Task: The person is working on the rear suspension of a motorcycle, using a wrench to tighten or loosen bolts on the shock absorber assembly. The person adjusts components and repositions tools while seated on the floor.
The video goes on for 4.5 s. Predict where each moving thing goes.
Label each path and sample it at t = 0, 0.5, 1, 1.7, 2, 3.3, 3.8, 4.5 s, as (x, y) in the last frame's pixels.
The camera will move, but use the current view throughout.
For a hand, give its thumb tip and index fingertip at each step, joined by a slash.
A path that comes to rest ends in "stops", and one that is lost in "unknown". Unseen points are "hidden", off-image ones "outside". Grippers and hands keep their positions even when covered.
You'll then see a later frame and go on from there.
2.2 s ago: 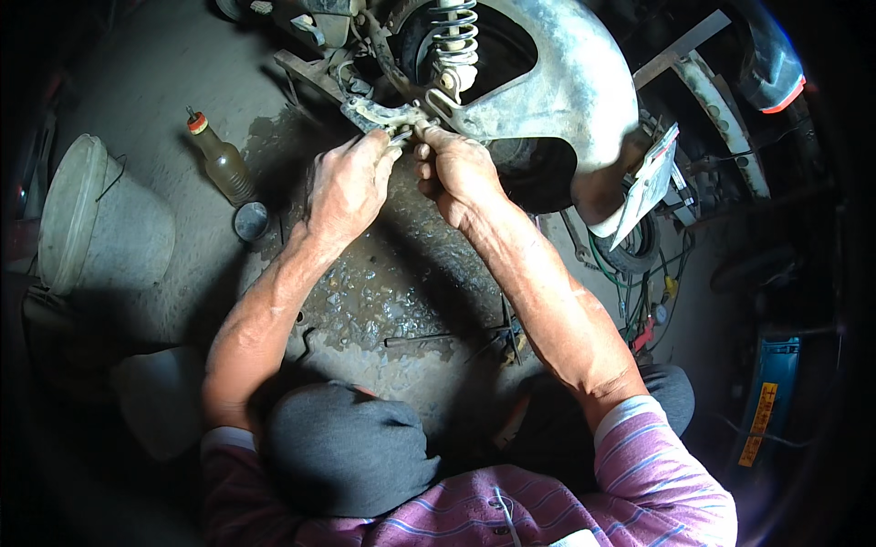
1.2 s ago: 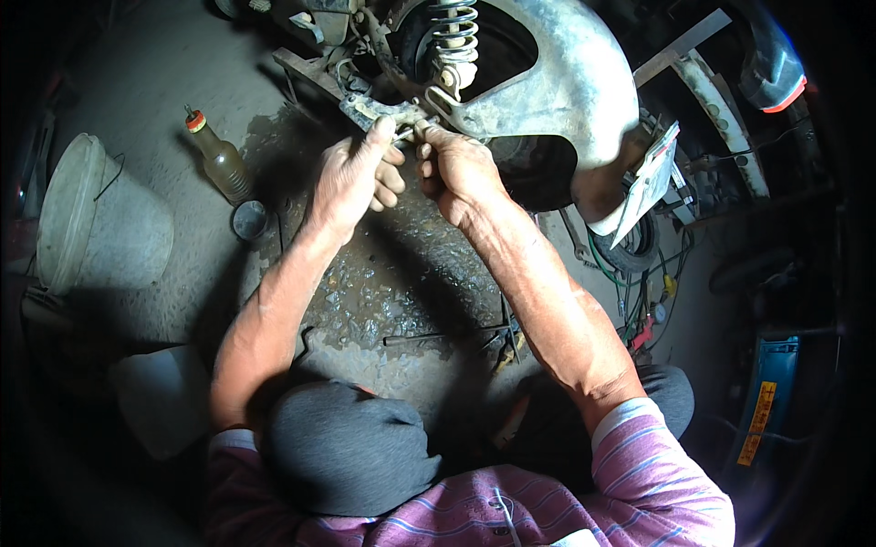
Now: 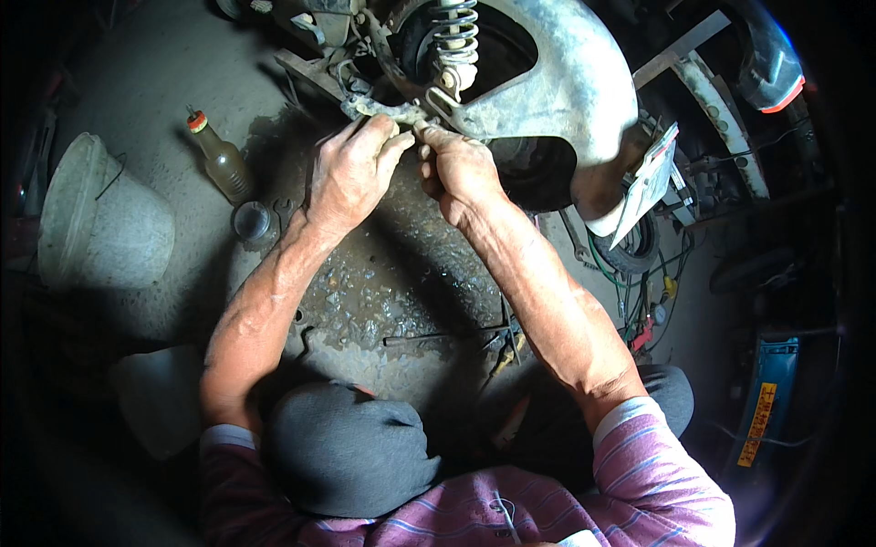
L-shaped metal hex key: (408, 133) (408, 131) (420, 128) (417, 124) (405, 126) (403, 138) (404, 158) (412, 147)
left hand: (410, 134)/(399, 123) (407, 147)/(407, 152) (400, 139)/(396, 147) (402, 144)/(409, 131) (403, 146)/(409, 129) (390, 156)/(382, 154) (387, 158)/(408, 188) (406, 154)/(400, 158)
right hand: (425, 126)/(422, 146) (428, 127)/(424, 142) (439, 150)/(434, 168) (438, 150)/(434, 170) (428, 123)/(425, 145) (430, 114)/(422, 141) (433, 114)/(428, 136) (432, 127)/(426, 143)

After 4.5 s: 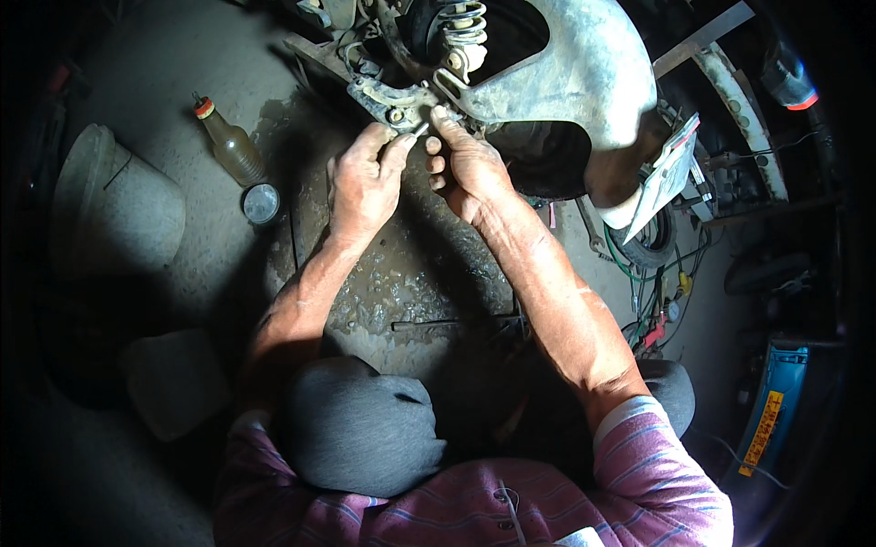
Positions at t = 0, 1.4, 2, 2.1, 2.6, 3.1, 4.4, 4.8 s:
left hand: (410, 138)/(404, 143) (409, 137)/(398, 135) (399, 112)/(401, 134) (407, 120)/(396, 123) (408, 123)/(412, 151) (395, 120)/(407, 158) (397, 126)/(407, 160) (410, 123)/(402, 107)

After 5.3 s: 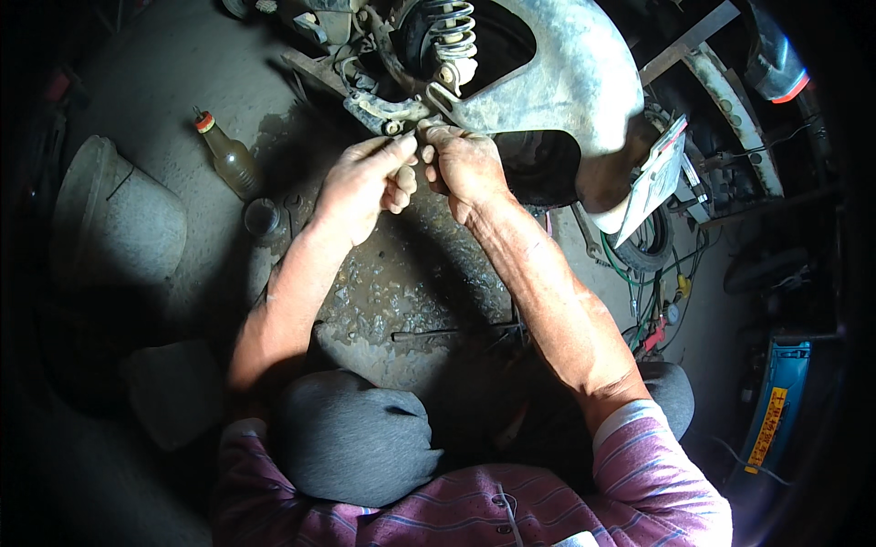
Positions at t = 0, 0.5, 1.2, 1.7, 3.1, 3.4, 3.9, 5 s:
left hand: (405, 140)/(412, 159) (408, 149)/(402, 143) (417, 132)/(411, 113) (418, 135)/(433, 159) (413, 144)/(407, 145) (408, 161)/(403, 143) (397, 133)/(404, 164) (401, 144)/(406, 176)
right hand: (423, 127)/(419, 139) (443, 138)/(429, 150) (457, 158)/(442, 166) (461, 168)/(447, 172) (445, 191)/(432, 196) (439, 204)/(428, 207) (426, 214)/(418, 221) (412, 234)/(407, 241)

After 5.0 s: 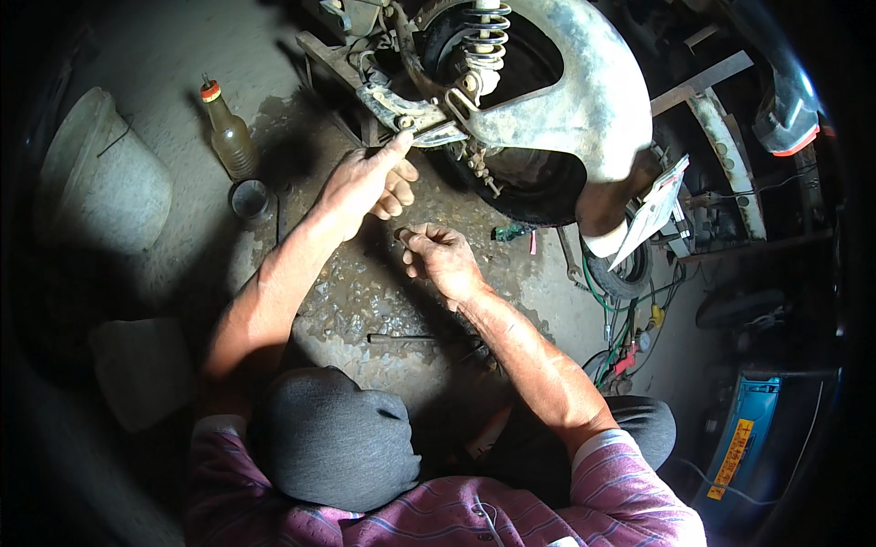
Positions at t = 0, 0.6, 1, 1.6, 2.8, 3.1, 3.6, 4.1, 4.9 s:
L-shaped metal hex key: (430, 127) (432, 129) (427, 128) (428, 127) (428, 129) (412, 127) (408, 107) stops
left hand: (409, 144)/(408, 176) (420, 150)/(412, 132) (429, 152)/(425, 167) (407, 156)/(392, 148) (409, 147)/(400, 151) (390, 144)/(379, 136) (387, 122)/(380, 138) (380, 108)/(379, 122) (389, 115)/(373, 116)
right hand: (405, 235)/(398, 242) (398, 242)/(391, 246) (394, 246)/(390, 252) (394, 256)/(389, 259) (376, 273)/(362, 248) (479, 322)/(466, 318) (480, 327)/(473, 319) (486, 322)/(480, 313) (488, 321)/(480, 312)

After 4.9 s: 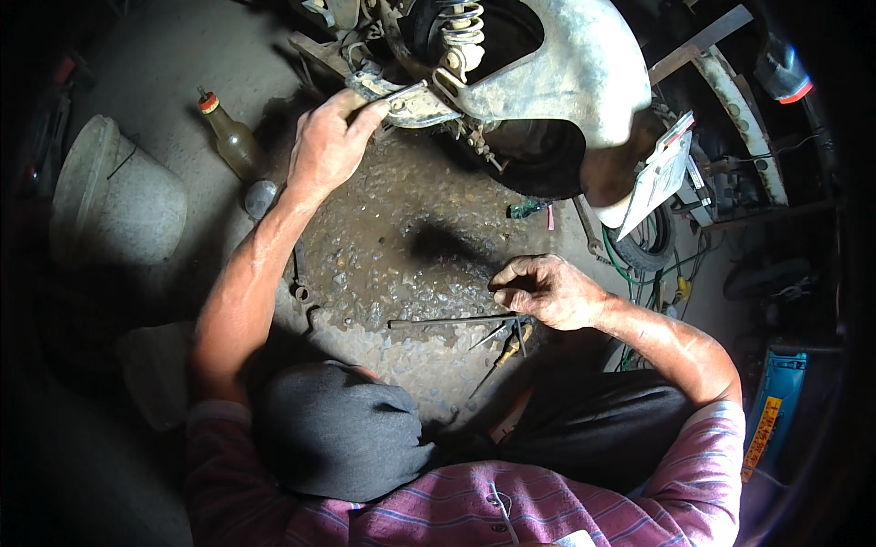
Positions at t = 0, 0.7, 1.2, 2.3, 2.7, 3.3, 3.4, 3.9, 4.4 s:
left hand: (380, 102)/(366, 106) (382, 101)/(369, 89) (386, 102)/(382, 125) (370, 97)/(370, 129) (372, 97)/(369, 124) (369, 96)/(364, 116) stops

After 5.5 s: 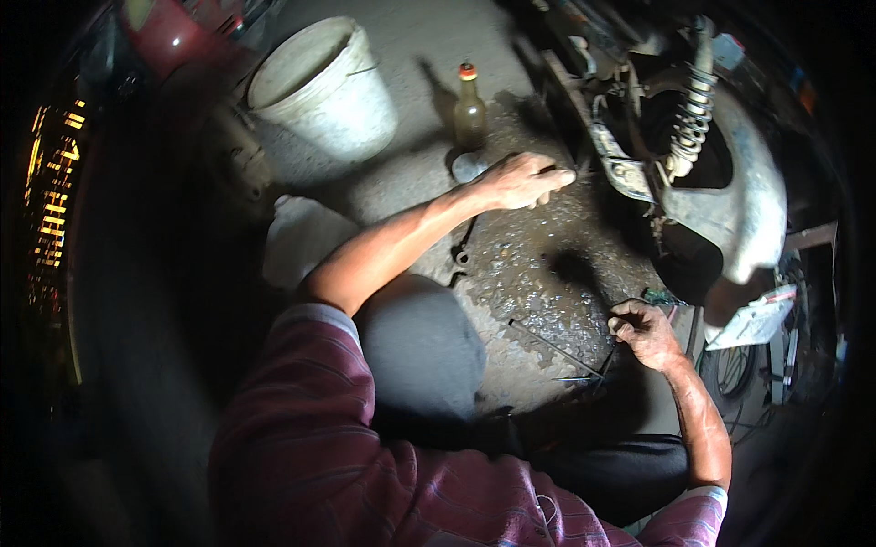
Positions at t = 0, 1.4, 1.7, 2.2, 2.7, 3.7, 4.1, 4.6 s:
left hand: (571, 175)/(553, 189) (316, 383)/(308, 394) (318, 384)/(308, 395) (312, 387)/(305, 404) (320, 389)/(315, 403) (311, 361)/(306, 368) (356, 326)/(348, 334) (466, 249)/(450, 260)
right hand: (612, 326)/(611, 318) (525, 264)/(529, 262) (364, 180)/(364, 171) (279, 256)/(276, 247) (282, 243)/(282, 238) (309, 233)/(303, 206) (417, 361)/(413, 321) (609, 424)/(609, 396)

